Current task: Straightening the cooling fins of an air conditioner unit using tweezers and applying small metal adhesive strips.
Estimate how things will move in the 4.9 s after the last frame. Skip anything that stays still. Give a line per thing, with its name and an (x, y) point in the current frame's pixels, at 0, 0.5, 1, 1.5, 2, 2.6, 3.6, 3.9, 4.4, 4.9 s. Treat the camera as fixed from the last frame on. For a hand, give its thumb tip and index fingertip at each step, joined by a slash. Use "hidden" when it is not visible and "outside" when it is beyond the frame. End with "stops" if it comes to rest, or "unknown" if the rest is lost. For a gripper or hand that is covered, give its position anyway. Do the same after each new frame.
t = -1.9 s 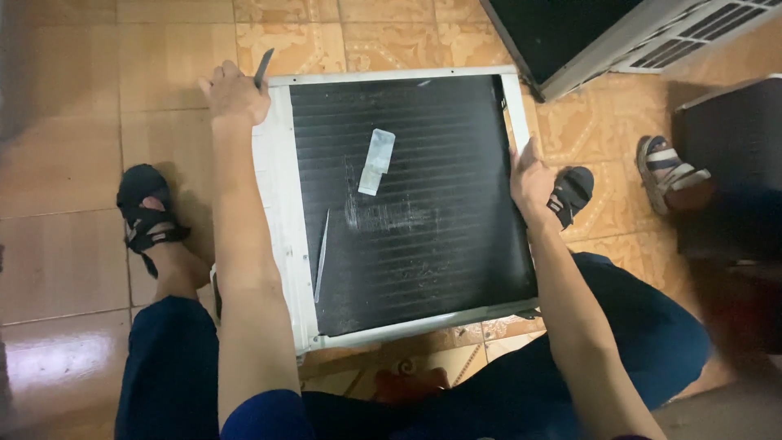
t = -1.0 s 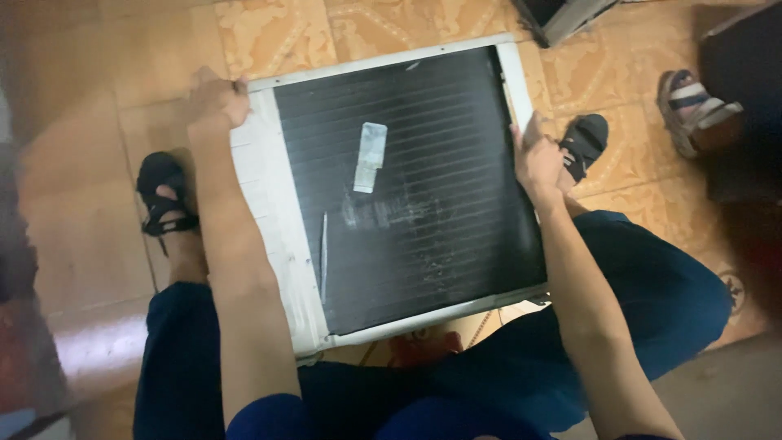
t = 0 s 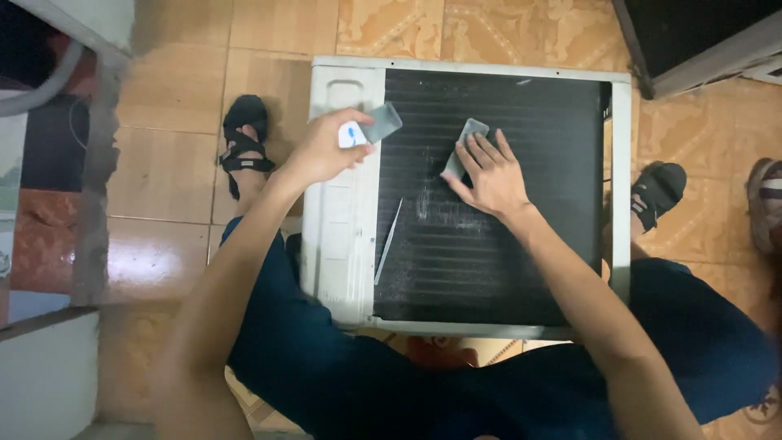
metal strip with white and blue label: (369, 127) (359, 138) (356, 131) (409, 186) (388, 156) (393, 86) (404, 87) stops
plain gray metal strip: (464, 149) (511, 131) (538, 183) (501, 193) (494, 186) (490, 155) (473, 92) (472, 92) (462, 97) (453, 98)
left hand: (366, 151)/(370, 123) (368, 149)/(359, 128) (347, 122)/(333, 103) (385, 170)/(416, 148) (396, 146)/(382, 150) (399, 83)/(400, 77) (413, 85)/(412, 83) (414, 85)/(414, 85) (417, 92)/(414, 90) (417, 91)/(413, 92)
right hand: (444, 172)/(457, 143) (550, 104)/(535, 124) (560, 165)/(543, 177) (508, 177)/(495, 173) (476, 174)/(473, 170) (469, 151)/(470, 137) (454, 83)/(455, 78) (453, 83)/(455, 78) (438, 90)/(447, 82) (430, 91)/(442, 79)

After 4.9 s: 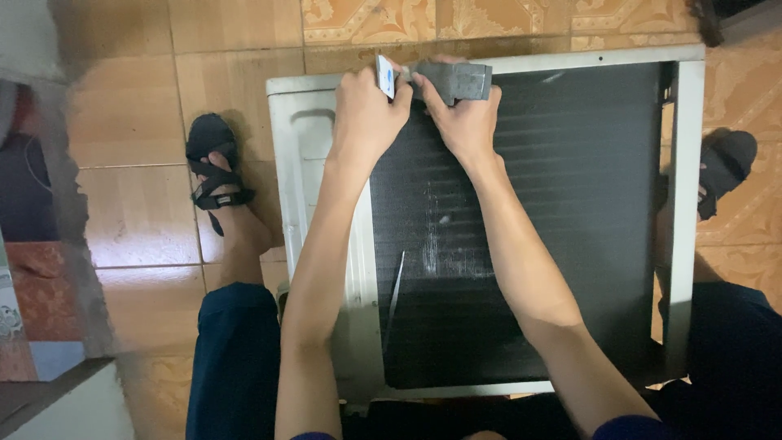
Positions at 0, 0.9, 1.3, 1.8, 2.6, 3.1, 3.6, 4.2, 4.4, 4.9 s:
plain gray metal strip: (452, 82) (450, 96) (441, 101) (448, 99) (445, 98) (440, 101) (443, 100) (429, 104) (432, 104) (445, 102)
right hand: (419, 80)/(435, 58) (429, 84)/(432, 67) (425, 90)/(427, 68) (424, 88)/(429, 69) (422, 88)/(426, 69) (420, 88)/(422, 71) (421, 89)/(422, 70) (423, 110)/(415, 68) (418, 99)/(416, 78) (423, 86)/(421, 78)

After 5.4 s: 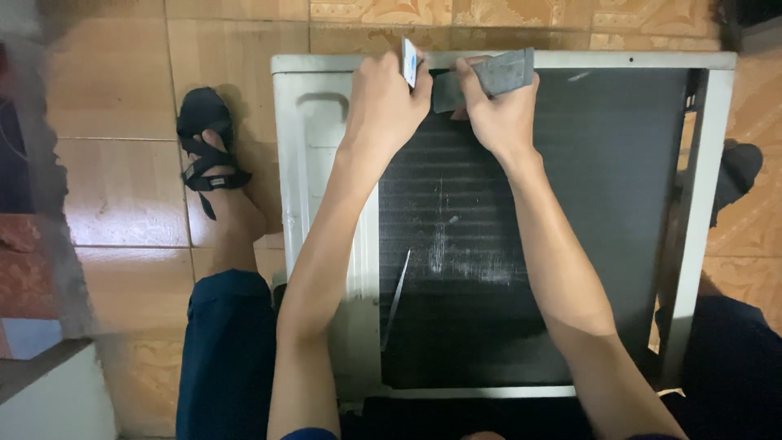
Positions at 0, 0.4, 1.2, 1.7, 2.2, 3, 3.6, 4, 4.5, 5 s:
plain gray metal strip: (484, 79) (481, 76) (466, 72) (475, 74) (471, 70) (470, 70) (462, 73) (478, 80) (482, 77) (474, 84)
left hand: (420, 72)/(418, 64) (422, 69)/(416, 63) (421, 68)/(417, 73) (422, 68)/(415, 67) (420, 70)/(417, 68) (420, 73)/(418, 71) (422, 72)/(415, 74) (422, 72)/(401, 78) (419, 75)/(407, 76) (416, 75)/(410, 75)
right hand: (463, 64)/(459, 70) (462, 66)/(455, 66) (446, 69)/(450, 74) (457, 65)/(455, 69) (450, 62)/(459, 79) (447, 62)/(450, 76) (443, 65)/(450, 82) (457, 70)/(450, 70) (464, 64)/(454, 61) (454, 72)/(450, 73)

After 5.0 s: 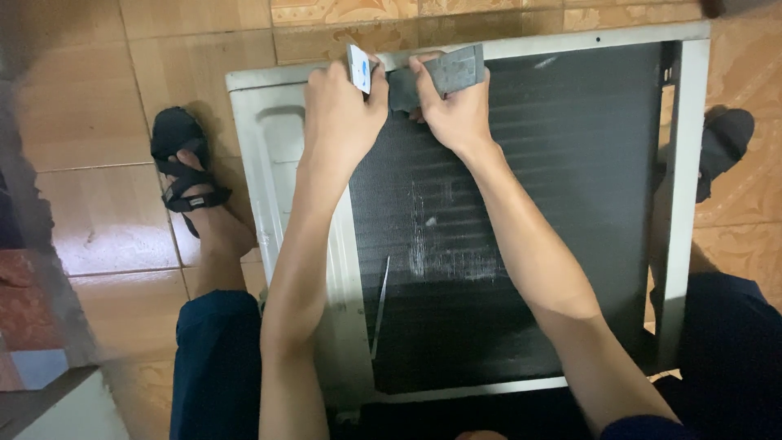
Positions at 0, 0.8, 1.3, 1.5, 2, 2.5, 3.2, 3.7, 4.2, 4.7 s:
metal strip with white and blue label: (364, 75) (366, 73) (363, 76) (360, 75) (366, 76) (378, 75) (368, 73) (366, 79) (376, 77) (380, 77)
plain gray metal strip: (436, 77) (436, 72) (441, 72) (457, 67) (472, 63) (460, 64) (465, 64) (458, 66) (448, 111) (444, 113)
right hand: (414, 66)/(411, 68) (409, 61)/(405, 65) (416, 60)/(409, 63) (434, 54)/(426, 53) (454, 46)/(447, 41) (440, 49)/(433, 44) (447, 47)/(440, 43) (438, 62)/(431, 55) (429, 107)/(422, 101) (421, 106)/(416, 104)

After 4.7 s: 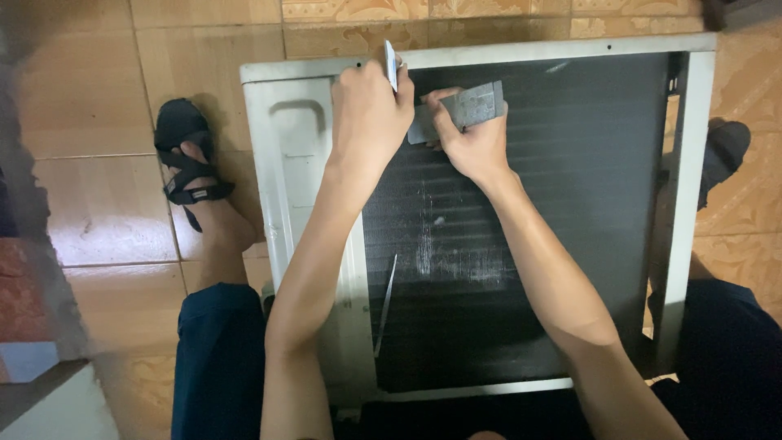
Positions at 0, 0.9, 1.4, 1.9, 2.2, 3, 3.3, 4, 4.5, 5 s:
plain gray metal strip: (457, 111) (437, 85) (426, 83) (442, 71) (450, 75) (457, 84) (456, 86) (419, 89) (443, 73) (450, 76)
left hand: (399, 76)/(393, 74) (403, 75)/(388, 85) (400, 70)/(387, 82) (398, 75)/(382, 89) (395, 76)/(387, 86) (391, 77)/(383, 83) (395, 74)/(384, 87) (394, 77)/(392, 77) (398, 74)/(375, 87) (396, 76)/(384, 95)
right hand: (434, 104)/(429, 101) (410, 89)/(411, 77) (405, 87)/(413, 75) (419, 66)/(416, 67) (426, 66)/(423, 67) (439, 71)/(432, 69) (435, 77)/(428, 75) (404, 95)/(413, 89) (419, 70)/(418, 68) (427, 67)/(425, 64)

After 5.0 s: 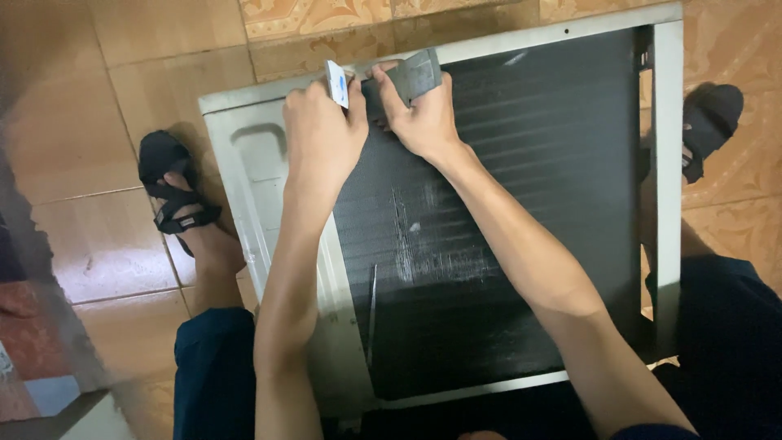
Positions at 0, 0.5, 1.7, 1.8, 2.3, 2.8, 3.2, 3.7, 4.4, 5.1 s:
metal strip with white and blue label: (341, 89) (338, 89) (333, 96) (319, 86) (332, 79) (340, 83) (340, 84) (335, 94) (339, 89) (352, 93)
plain gray metal strip: (404, 82) (425, 76) (419, 69) (419, 70) (420, 70) (418, 70) (419, 70) (408, 71) (425, 101) (417, 120)
left hand: (352, 88)/(344, 107) (347, 84)/(338, 104) (342, 93)/(331, 100) (331, 78)/(329, 78) (341, 73)/(342, 79) (347, 83)/(340, 86) (347, 82)/(342, 81) (344, 91)/(341, 89) (347, 87)/(343, 87) (354, 90)/(349, 96)
right hand: (380, 76)/(378, 72) (407, 58)/(397, 58) (398, 53)/(397, 57) (400, 54)/(397, 57) (401, 54)/(398, 56) (401, 56)/(397, 56) (401, 54)/(398, 57) (386, 59)/(387, 53) (401, 91)/(399, 86) (391, 116)/(392, 110)

